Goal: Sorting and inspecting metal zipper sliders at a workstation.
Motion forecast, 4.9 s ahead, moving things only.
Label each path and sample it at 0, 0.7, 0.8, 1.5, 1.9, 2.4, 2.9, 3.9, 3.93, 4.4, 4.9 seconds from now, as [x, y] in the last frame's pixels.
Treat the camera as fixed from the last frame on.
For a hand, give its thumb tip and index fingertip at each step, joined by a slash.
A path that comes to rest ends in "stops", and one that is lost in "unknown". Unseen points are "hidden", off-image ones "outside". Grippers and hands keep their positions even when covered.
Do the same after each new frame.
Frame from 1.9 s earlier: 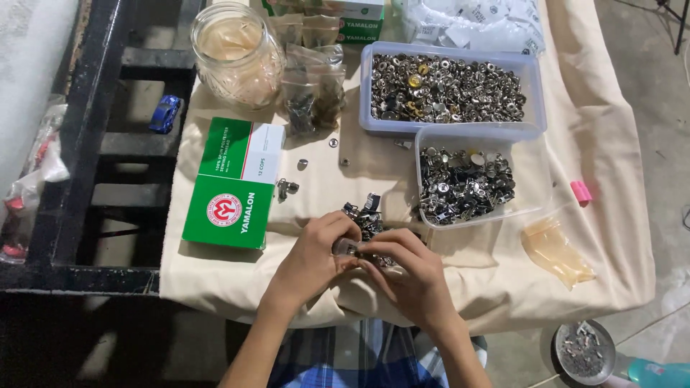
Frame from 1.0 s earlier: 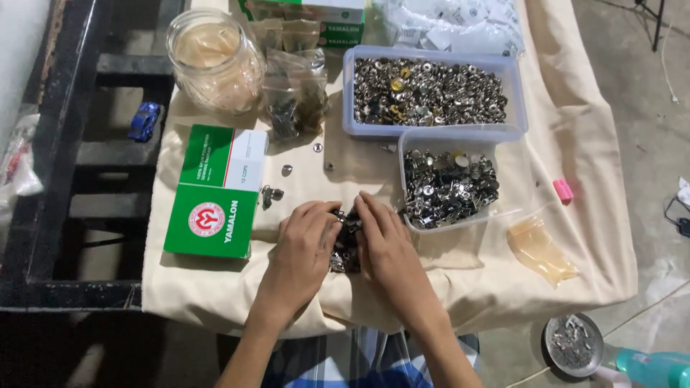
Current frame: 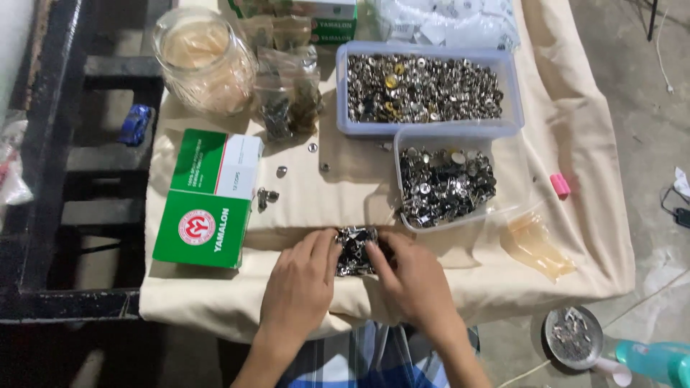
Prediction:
small zip bag filled with dark sliders: hidden hidden hidden [328, 183] [327, 174] [309, 140] [305, 113] [312, 112] stops
left hand: [341, 248]/[336, 234] [298, 243]/[314, 245] [305, 217]/[318, 218] [357, 286]/[324, 237] [359, 294]/[328, 249] [357, 300]/[315, 193] [344, 299]/[325, 196] [254, 53]/[210, 41] [254, 46]/[217, 54] [234, 9]/[230, 70] [215, 69]/[225, 52]
right hand: [367, 247]/[372, 240] [386, 286]/[392, 246] [387, 287]/[391, 245] [383, 283]/[396, 247] [325, 179]/[341, 177] [309, 148]/[319, 141] [309, 111]/[310, 113] [333, 214]/[336, 212] [333, 214]/[336, 213] [335, 217]/[337, 219] [353, 207]/[353, 196]

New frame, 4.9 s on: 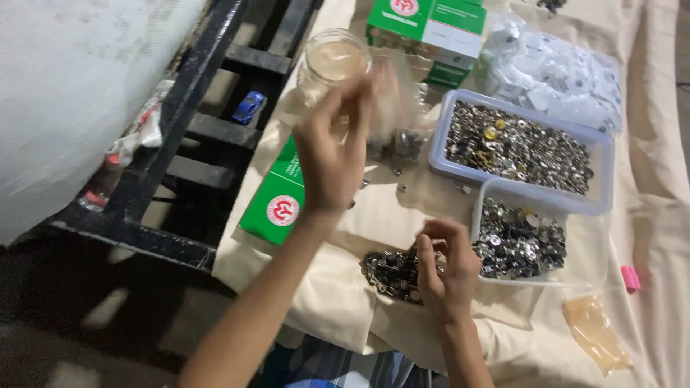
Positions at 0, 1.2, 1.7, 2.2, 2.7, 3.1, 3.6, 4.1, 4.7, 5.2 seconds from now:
small clear zip bag: [390, 97] [401, 266] [408, 255] [402, 254] [400, 253] [382, 242] [382, 246] [401, 246] [390, 247] [391, 249]
pile of metal zipper sliders: [391, 274] [391, 274] [391, 274] [391, 274] [391, 274] [400, 274] [396, 274] [404, 275] stops
left hand: [369, 93]/[375, 81] [370, 210]/[404, 239] [413, 250]/[431, 245] [423, 276]/[431, 246] [425, 266]/[430, 243] [389, 248]/[375, 245] [389, 249]/[379, 249] [411, 240]/[403, 252] [400, 245]/[396, 241] [401, 249]/[398, 244]
right hand: [424, 237]/[425, 227] [441, 249]/[436, 244] [423, 246]/[428, 245] [419, 256]/[418, 257] [421, 271]/[412, 247] [437, 290]/[438, 272] [418, 281]/[428, 270] [415, 288]/[423, 267] [423, 278]/[424, 259] [424, 279]/[425, 260]

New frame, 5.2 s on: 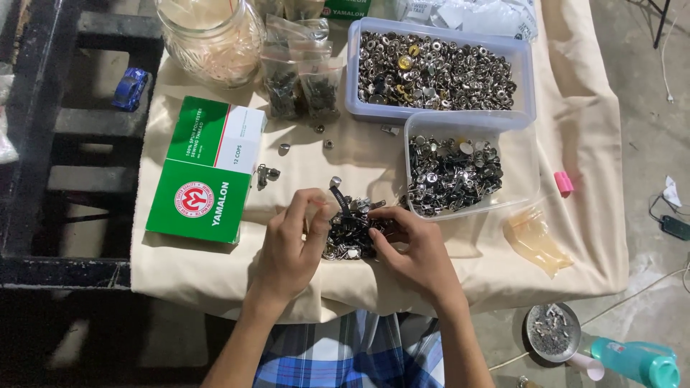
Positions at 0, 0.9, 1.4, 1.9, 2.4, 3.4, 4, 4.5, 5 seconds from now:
small clear zip bag: [322, 210] [333, 212] [335, 211] [326, 211] [333, 216] [307, 214] [312, 212] [330, 210] [341, 209]
left hand: [332, 208]/[331, 204] [340, 205]/[342, 211] [340, 205]/[344, 211] [337, 204]/[338, 205] [352, 226]/[346, 196] [317, 221]/[314, 201] [325, 215]/[323, 198] [351, 225]/[336, 188] [354, 228]/[349, 188]
right hand: [370, 233]/[368, 213] [372, 227]/[368, 217] [371, 230]/[369, 220] [382, 224]/[377, 216] [381, 229]/[372, 215] [368, 216]/[360, 196] [378, 214]/[375, 197] [383, 215]/[378, 207] [382, 227]/[384, 219]

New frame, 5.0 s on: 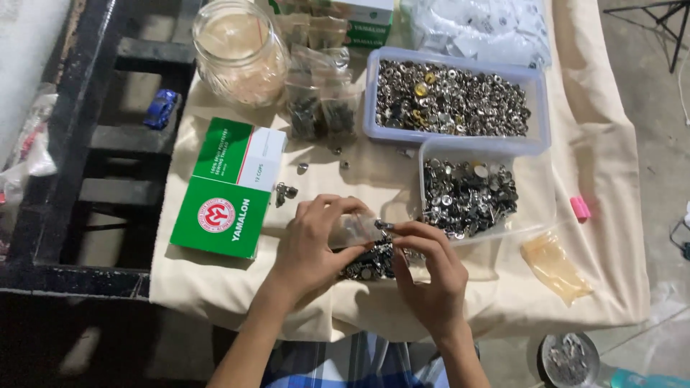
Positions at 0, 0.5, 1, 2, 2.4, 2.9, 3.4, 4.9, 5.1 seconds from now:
small clear zip bag: [355, 230] [355, 230] [310, 201] [339, 211] [321, 215] [322, 221] [330, 221] [323, 219] [329, 224]
pile of metal zipper sliders: [371, 260] [371, 260] [347, 253] [358, 253] [357, 253] [362, 255] [363, 254] [361, 243] [361, 243]
left hand: [368, 248]/[363, 210] [374, 249]/[365, 212] [305, 198]/[322, 180] [350, 212]/[343, 202] [336, 210]/[331, 199] [336, 225]/[323, 218] [341, 224]/[339, 227] [331, 215]/[339, 206] [327, 223]/[345, 212]
right hand: [395, 249]/[398, 242] [388, 254]/[385, 242] [362, 259]/[362, 238] [370, 248]/[373, 230] [378, 247]/[379, 242] [397, 253]/[396, 245] [389, 249]/[389, 241] [384, 254]/[381, 225] [386, 258]/[378, 223]

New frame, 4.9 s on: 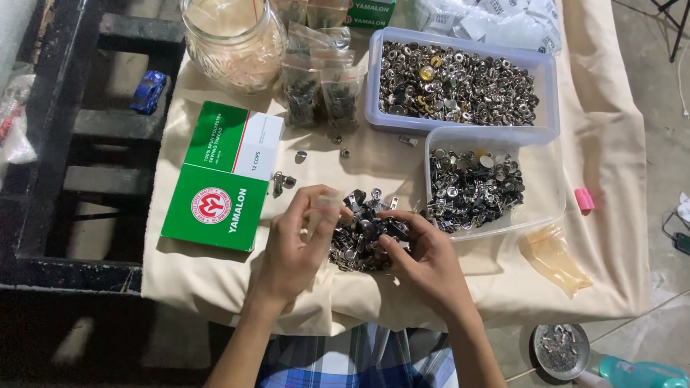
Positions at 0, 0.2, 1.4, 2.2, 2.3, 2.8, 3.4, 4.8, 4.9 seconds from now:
small clear zip bag: [325, 209] [331, 215] [345, 240] [346, 242] [338, 227] [342, 235] [328, 219] [339, 220] [336, 221]
left hand: [334, 206]/[342, 195] [330, 214]/[348, 202] [367, 246]/[373, 233] [372, 244]/[377, 231] [361, 226]/[366, 211] [357, 232]/[363, 225] [331, 210]/[330, 210] [351, 215]/[369, 220] [345, 215]/[361, 218]
right hand: [387, 246]/[384, 216] [389, 250]/[381, 214] [388, 246]/[379, 215] [395, 248]/[383, 217] [391, 242]/[380, 220] [390, 249]/[378, 211] [379, 250]/[374, 202] [374, 252]/[377, 238] [374, 251]/[379, 240]

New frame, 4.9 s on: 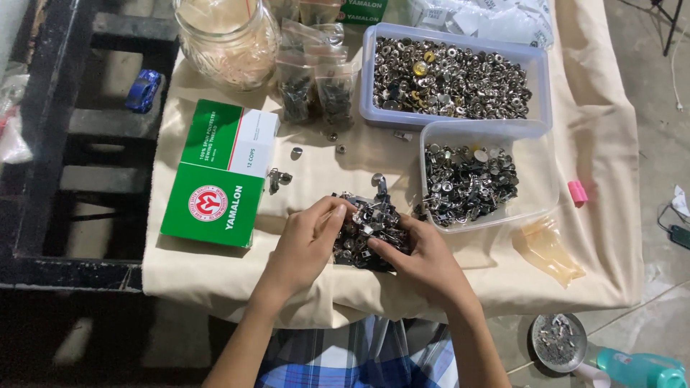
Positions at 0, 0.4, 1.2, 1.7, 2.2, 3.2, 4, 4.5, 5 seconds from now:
small clear zip bag: [331, 217] [341, 226] [340, 226] [348, 233] [349, 240] [340, 229] [329, 217] [331, 225] [354, 221]
pile of metal zipper sliders: [368, 232] [370, 231] [369, 237] [376, 233] [372, 231] [367, 238] [359, 244] [363, 245] [371, 241]
left hand: [340, 210]/[356, 213] [363, 236]/[363, 214] [359, 225]/[366, 220] [366, 228]/[376, 227] [371, 246]/[376, 230] [362, 221]/[369, 226] [329, 219]/[326, 227] [330, 228]/[327, 243] [363, 223]/[373, 224]
right hand: [369, 246]/[375, 235] [381, 250]/[382, 219] [388, 247]/[376, 217] [399, 261]/[384, 211] [382, 246]/[377, 219] [385, 245]/[376, 192] [380, 245]/[370, 232] [400, 238]/[394, 237] [365, 259]/[384, 225]

